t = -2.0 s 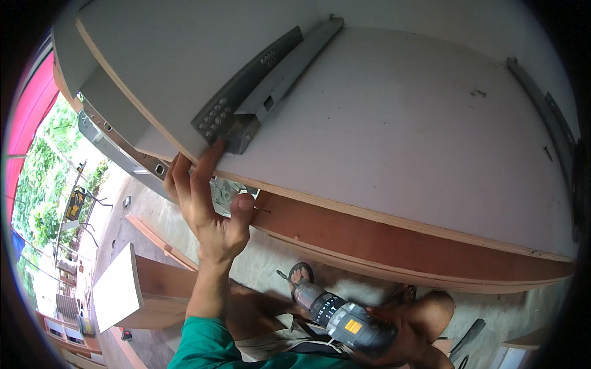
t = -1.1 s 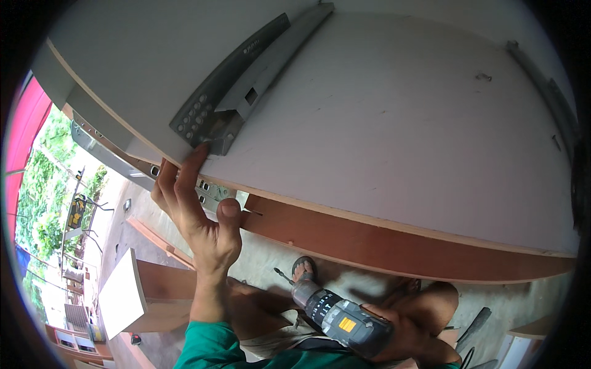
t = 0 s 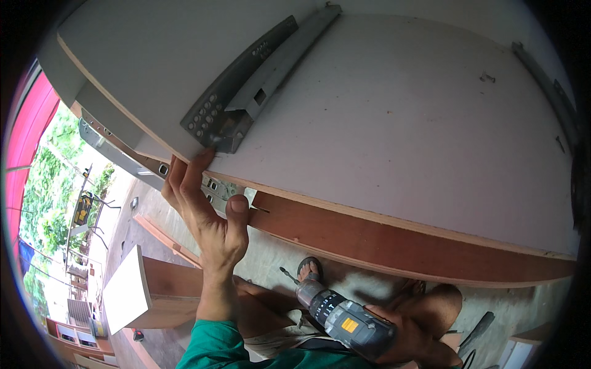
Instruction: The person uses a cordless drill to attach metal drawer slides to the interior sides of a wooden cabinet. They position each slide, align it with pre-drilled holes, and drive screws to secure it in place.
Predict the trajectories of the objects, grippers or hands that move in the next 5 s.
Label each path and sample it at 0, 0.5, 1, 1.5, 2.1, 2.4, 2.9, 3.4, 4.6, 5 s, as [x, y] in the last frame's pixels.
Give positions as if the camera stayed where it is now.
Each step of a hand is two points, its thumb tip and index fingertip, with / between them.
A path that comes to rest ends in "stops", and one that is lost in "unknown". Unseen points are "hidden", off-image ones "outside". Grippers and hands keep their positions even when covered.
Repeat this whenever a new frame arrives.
grey and yellow cordless drill: [344, 320] [340, 324] [356, 316] [413, 302] [425, 331] [482, 338] [514, 337] [515, 319] [473, 295] [473, 288]
long black screw: [560, 144] [560, 144] [560, 144] [560, 144] [560, 144] [560, 144] [507, 155] [271, 197] [201, 170] [220, 148]
left hand: [245, 195]/[200, 152] [237, 195]/[196, 151] [252, 192]/[212, 151] [275, 274]/[271, 249] [281, 298]/[270, 295] [522, 151]/[521, 123] [548, 123]/[546, 113] [228, 196]/[252, 159] [182, 180]/[193, 163] [203, 154]/[200, 140]
right hand: [352, 346]/[355, 321] [351, 349]/[356, 322] [363, 349]/[364, 309] [395, 332]/[408, 288] [400, 351]/[405, 326] [464, 361]/[469, 322] [501, 358]/[502, 329] [508, 339]/[509, 287] [472, 328]/[427, 266] [499, 285]/[430, 256]

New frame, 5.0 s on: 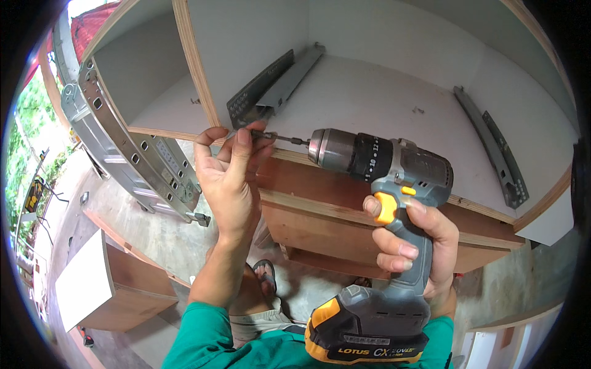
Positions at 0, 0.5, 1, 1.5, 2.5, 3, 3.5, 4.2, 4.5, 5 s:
grey and yellow cordless drill: [402, 203] [404, 182] [395, 178] [408, 180] [410, 163] [412, 160] [411, 162] [408, 173] [403, 181] [397, 181]
long black screw: [249, 133] [249, 107] [249, 108] [243, 100] [240, 55] [252, 71] [252, 96] [248, 106] [244, 114] [244, 111]
left hand: [240, 133]/[230, 125] [257, 163]/[253, 141] [346, 321]/[339, 247] [349, 329]/[360, 252] [349, 302]/[388, 237] [216, 125]/[186, 97] [231, 122]/[221, 106] stops
right hand: [415, 199]/[376, 190] [420, 164]/[380, 152] [423, 145]/[364, 142] [470, 230]/[413, 176] [383, 149]/[374, 133] [388, 149]/[379, 134] [384, 145]/[378, 139] [380, 166]/[369, 147] [373, 172]/[362, 153] [365, 172]/[358, 155]

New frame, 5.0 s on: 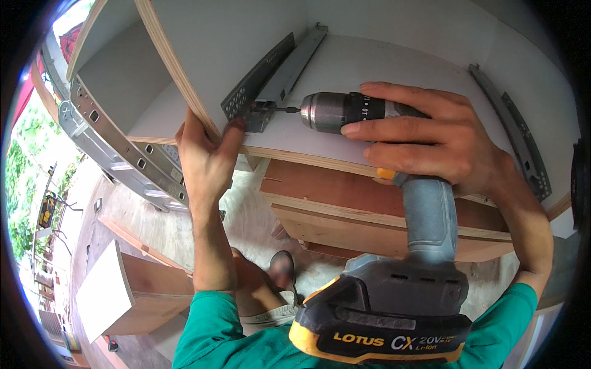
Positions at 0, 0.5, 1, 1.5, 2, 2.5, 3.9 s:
left hand: [235, 121]/[222, 104] [233, 121]/[220, 104] [232, 120]/[219, 104] [233, 122]/[214, 100] [233, 123]/[219, 105] [234, 124]/[217, 102] [386, 189]/[389, 138]
right hand: [387, 170]/[378, 151] [388, 169]/[378, 153] [381, 170]/[373, 153] [380, 169]/[372, 153] [382, 167]/[379, 160] [384, 168]/[378, 160] [392, 180]/[423, 132]

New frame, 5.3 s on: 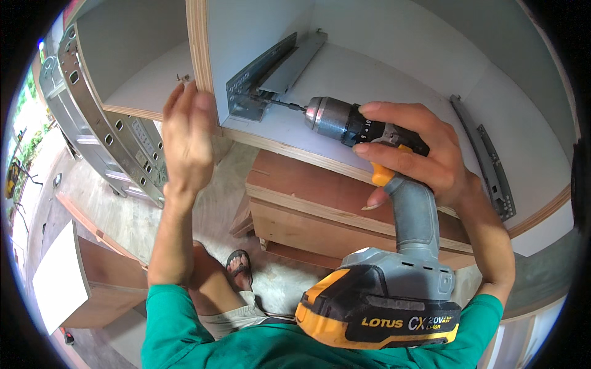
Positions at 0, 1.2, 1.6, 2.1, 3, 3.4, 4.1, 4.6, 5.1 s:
grey and yellow cordless drill: [408, 184] [401, 199] [402, 192] [400, 194] [406, 188] [408, 191] [409, 191] [402, 194] [421, 200]
long black screw: [248, 97] [254, 99] [255, 97] [249, 97] [246, 97] [246, 96] [247, 94] [246, 95] [292, 94]
left hand: [194, 91]/[198, 82] [222, 106]/[204, 83] [222, 105]/[207, 80] [222, 106]/[206, 82] [230, 109]/[210, 97] [227, 109]/[208, 99] [229, 109]/[210, 97] [230, 109]/[197, 78] [230, 110]/[238, 89]
right hand: [371, 198]/[363, 150] [365, 195]/[361, 170] [368, 188]/[362, 162] [368, 188]/[363, 165] [370, 187]/[393, 154] [376, 180]/[361, 174] [378, 175]/[367, 174] [378, 180]/[360, 171] [394, 190]/[389, 190]

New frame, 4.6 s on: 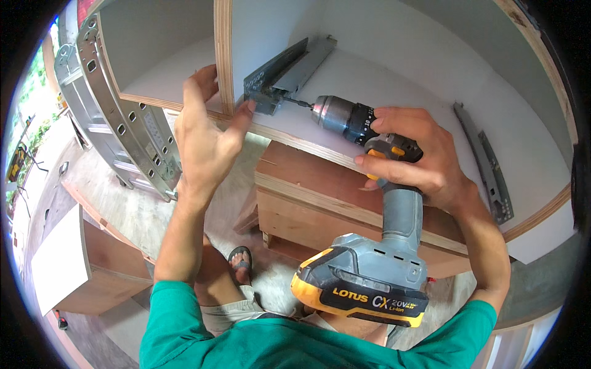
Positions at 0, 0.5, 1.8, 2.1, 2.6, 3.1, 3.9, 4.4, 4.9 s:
grey and yellow cordless drill: [401, 189] [418, 196] [485, 192] [466, 202] [458, 205] [445, 213] stops
long black screw: [262, 92] [304, 94] hidden hidden hidden hidden hidden hidden hidden
short silver screw: hidden hidden [201, 72] [201, 72] [201, 72] [201, 72] [201, 72] [201, 72] [224, 114]
left hand: [247, 104]/[219, 74] [247, 105]/[256, 87] [451, 153]/[468, 137] [440, 183]/[461, 159] [421, 176]/[453, 138] [256, 148]/[240, 116] [179, 72]/[173, 60] [194, 73]/[194, 66] [217, 121]/[215, 106]
right hand: [379, 176]/[361, 165] [394, 187]/[389, 184] [442, 204]/[496, 159] [422, 213]/[484, 172] [422, 206]/[455, 172] [422, 196]/[423, 194] [425, 201]/[424, 199] stops

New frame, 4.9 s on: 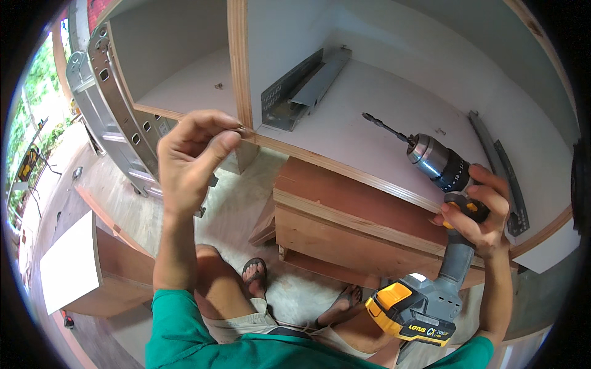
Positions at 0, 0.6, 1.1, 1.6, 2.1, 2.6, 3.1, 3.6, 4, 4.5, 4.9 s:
grey and yellow cordless drill: [462, 229] [462, 226] [462, 226] [460, 230] [459, 235] [458, 235] [457, 235] [459, 234] [460, 234] [451, 229] [430, 219]
short silver screw: [240, 131] [299, 156] [300, 156] [308, 154] [350, 108] [358, 111] [360, 114] [361, 113] [357, 109] [322, 112] [287, 105]
left hand: [233, 137]/[230, 121] [292, 163]/[293, 150] [291, 166]/[290, 152] [299, 156]/[298, 145] [339, 108]/[337, 102] [350, 107]/[346, 108] [354, 108]/[352, 109] [355, 116]/[354, 104] [252, 116]/[241, 86] [271, 117]/[259, 100] [262, 115]/[252, 103]
right hand: [439, 215]/[442, 214] [440, 215]/[443, 213] [440, 217]/[443, 213] [439, 215]/[443, 215] [439, 212]/[441, 216] [437, 210]/[439, 215] [437, 212]/[438, 217] [439, 210]/[440, 215] [440, 212]/[441, 216] [425, 211]/[423, 209] [409, 199]/[400, 190]

